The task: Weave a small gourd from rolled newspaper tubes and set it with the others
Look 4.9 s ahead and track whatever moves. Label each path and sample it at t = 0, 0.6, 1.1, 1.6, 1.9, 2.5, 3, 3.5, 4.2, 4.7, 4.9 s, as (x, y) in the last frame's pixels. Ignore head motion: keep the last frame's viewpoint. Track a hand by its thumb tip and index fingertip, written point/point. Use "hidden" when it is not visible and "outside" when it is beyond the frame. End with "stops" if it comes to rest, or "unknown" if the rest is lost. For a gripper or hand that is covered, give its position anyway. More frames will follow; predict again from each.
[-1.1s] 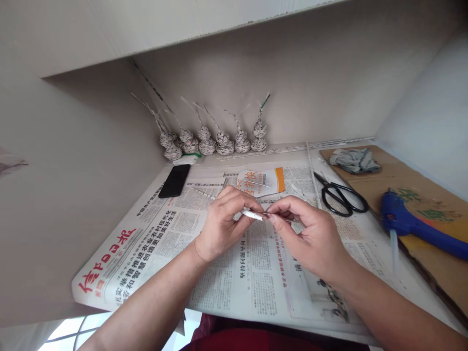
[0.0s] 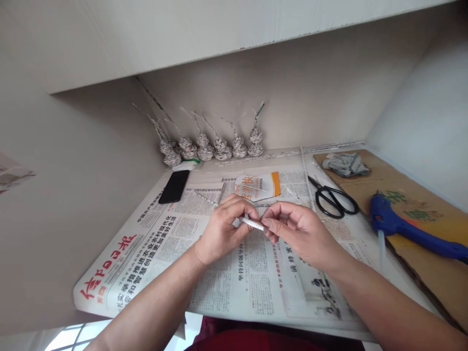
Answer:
rolled newspaper tube with white end: (223, 209) (227, 210) (228, 208) (223, 205) (218, 207) (218, 209) (222, 211) (210, 202) (213, 205) stops
thin small stick: (278, 236) (288, 249) (289, 261) (284, 250) (268, 225) (271, 225) (269, 231) (278, 213) stops
left hand: (258, 220)/(256, 222) (266, 229)/(260, 229) (269, 243)/(272, 233) (263, 230)/(265, 231) (253, 216)/(255, 218) (255, 217)/(254, 221) (256, 217)/(254, 221) (260, 220)/(254, 204) (259, 217)/(261, 209) stops
right hand: (263, 220)/(266, 224) (264, 228)/(268, 234) (267, 239)/(265, 243) (263, 231)/(262, 230) (259, 225)/(260, 223) (263, 224)/(261, 224) (263, 224)/(261, 224) (278, 215)/(273, 216) (280, 216)/(271, 220) stops

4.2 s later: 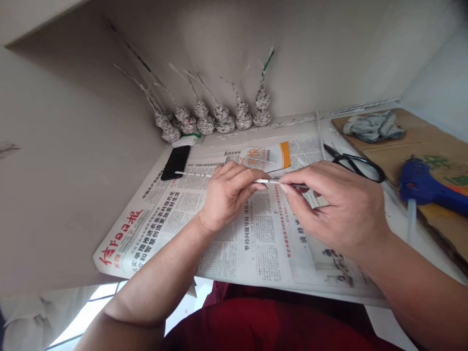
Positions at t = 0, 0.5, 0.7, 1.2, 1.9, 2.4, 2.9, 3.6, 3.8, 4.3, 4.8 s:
thin small stick: (289, 183) (289, 183) (288, 183) (281, 185) (277, 186) (276, 188) stops
left hand: (266, 187)/(268, 179) (267, 188)/(268, 180) (267, 188)/(268, 180) (267, 188)/(267, 179) (268, 188)/(263, 186) (269, 190)/(262, 191) (268, 190)/(261, 193) (267, 192)/(260, 196) (268, 193)/(260, 197) (267, 190)/(268, 189) (266, 192)/(270, 191)
right hand: (292, 184)/(281, 189) (293, 185)/(281, 189) (290, 185)/(281, 189) (287, 186)/(280, 190) (283, 188)/(277, 190) (282, 188)/(277, 193) (284, 190)/(279, 197) (282, 191)/(275, 198) (282, 191)/(276, 198) (282, 190)/(277, 197) (280, 193)/(275, 193)

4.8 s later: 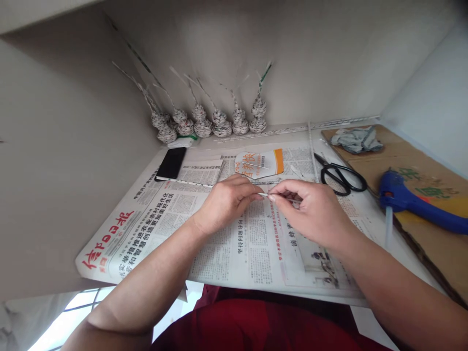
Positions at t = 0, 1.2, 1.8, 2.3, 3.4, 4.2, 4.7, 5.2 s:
left hand: (261, 197)/(264, 195) (261, 199)/(263, 200) (260, 195)/(260, 195) (259, 194)/(259, 195) (260, 197)/(261, 197) (261, 198)/(264, 195) (254, 198)/(258, 199) (253, 192)/(257, 194)
right hand: (274, 197)/(269, 197) (270, 201)/(270, 205) (272, 194)/(266, 198) (273, 195)/(267, 196) (268, 201)/(268, 204) stops

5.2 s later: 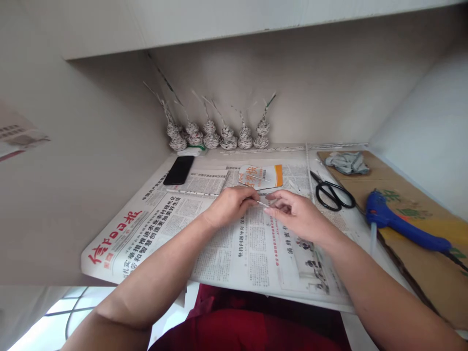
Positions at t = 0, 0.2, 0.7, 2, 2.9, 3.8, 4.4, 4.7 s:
rolled newspaper tube with white end: (212, 195) (211, 192) (214, 188) (209, 193) (198, 201) (191, 198) (189, 199) (183, 202)
thin small stick: (266, 206) (267, 203) (265, 204) (262, 205) (263, 203) (263, 202) (259, 203) (254, 204)
left hand: (255, 200)/(259, 203) (256, 199)/(259, 199) (255, 199)/(256, 201) (255, 202)/(254, 204) (251, 200)/(246, 202) (246, 203)/(238, 203) (245, 202)/(239, 203) (245, 190)/(239, 184)
right hand: (267, 209)/(265, 202) (273, 205)/(270, 208) (271, 206)/(268, 208) (271, 206)/(268, 207) (273, 205)/(270, 206) (278, 203)/(278, 206) (276, 205)/(278, 210) (270, 207)/(271, 209)

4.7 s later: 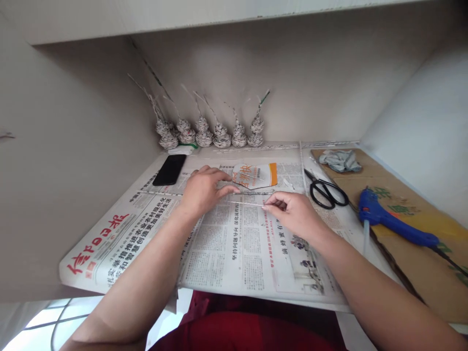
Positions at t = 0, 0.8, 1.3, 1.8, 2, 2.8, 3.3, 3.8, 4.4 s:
thin small stick: (248, 204) (251, 200) (247, 198) (250, 203) (250, 203) (249, 203) (250, 201) (245, 194) (244, 194)
long rolled newspaper tube: (303, 173) (303, 173) (303, 173) (307, 190) (306, 189) (296, 181) (289, 181) (281, 176) (277, 179)
left hand: (239, 190)/(233, 183) (255, 200)/(258, 202) (252, 199)/(254, 200) (252, 204)/(253, 204) (252, 204)/(254, 204) (252, 204)/(253, 204) (251, 202)/(253, 203) (247, 196)/(251, 197) (248, 193)/(250, 194)
right hand: (265, 207)/(266, 209) (264, 201)/(261, 201) (287, 183)/(285, 187) (304, 184)/(304, 186) (298, 199)/(302, 198) (280, 203)/(278, 203) (286, 209)/(269, 208) (274, 202)/(265, 202) (271, 202)/(261, 202)

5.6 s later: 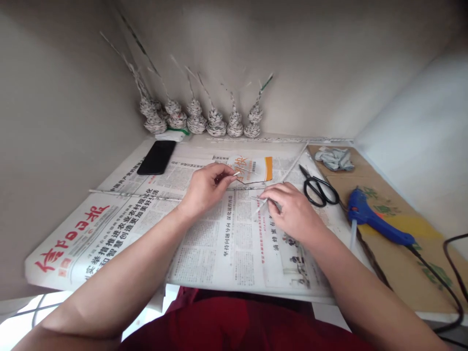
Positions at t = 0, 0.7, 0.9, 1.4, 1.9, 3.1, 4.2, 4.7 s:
thin small stick: (232, 175) (231, 188) hidden hidden hidden hidden hidden hidden
short rolled newspaper tube: (247, 188) (247, 188) (250, 192) (266, 178) (279, 173) (284, 179) (261, 191) (256, 192)
left hand: (234, 178)/(234, 177) (231, 192)/(230, 190) (230, 191)/(229, 193) (234, 178)/(232, 178) (236, 179)/(235, 175) (238, 177)/(237, 176) (254, 198)/(251, 194) (248, 194)/(243, 193)
right hand: (271, 200)/(258, 200) (281, 192)/(274, 190) (276, 194)/(273, 193) (277, 181)/(274, 180) (300, 167)/(296, 168) (273, 185)/(274, 178) (261, 191)/(259, 194) (260, 206)/(261, 200)

